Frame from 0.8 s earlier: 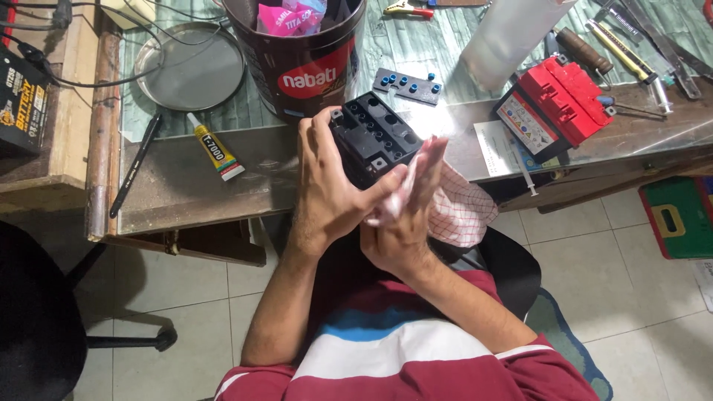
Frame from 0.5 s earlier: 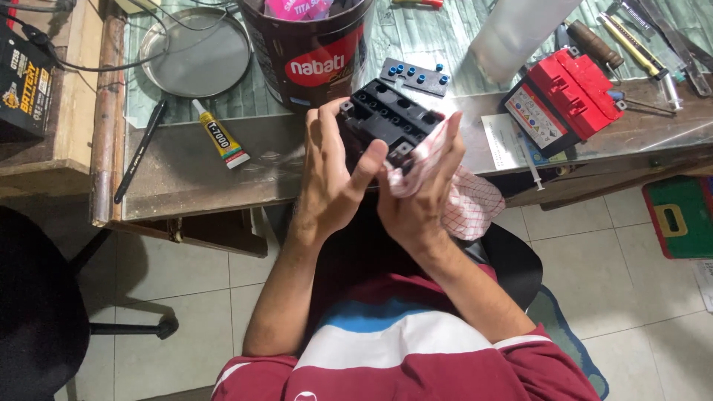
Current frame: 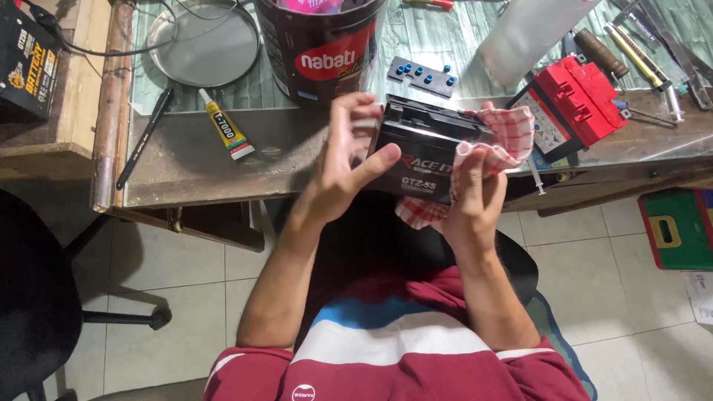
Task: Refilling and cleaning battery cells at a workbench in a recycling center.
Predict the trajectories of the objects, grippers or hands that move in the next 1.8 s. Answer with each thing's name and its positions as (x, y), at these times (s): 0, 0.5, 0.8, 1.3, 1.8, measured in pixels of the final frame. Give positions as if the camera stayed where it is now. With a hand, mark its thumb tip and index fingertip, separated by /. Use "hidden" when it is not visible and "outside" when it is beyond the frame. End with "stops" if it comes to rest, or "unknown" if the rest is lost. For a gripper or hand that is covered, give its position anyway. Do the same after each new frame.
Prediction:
black motorcycle battery: (429, 154) (412, 153) (441, 151) (446, 156) (419, 144)
red and white checkered cloth: (485, 156) (486, 182) (509, 164) (426, 233) (446, 218)
left hand: (405, 153)/(381, 105) (372, 137)/(383, 132) (414, 183)/(408, 163) (462, 196)/(411, 121) (424, 155)/(391, 115)
right hand: (477, 145)/(457, 162) (457, 158)/(430, 165) (461, 156)/(431, 158) (477, 160)/(445, 148) (459, 186)/(419, 164)

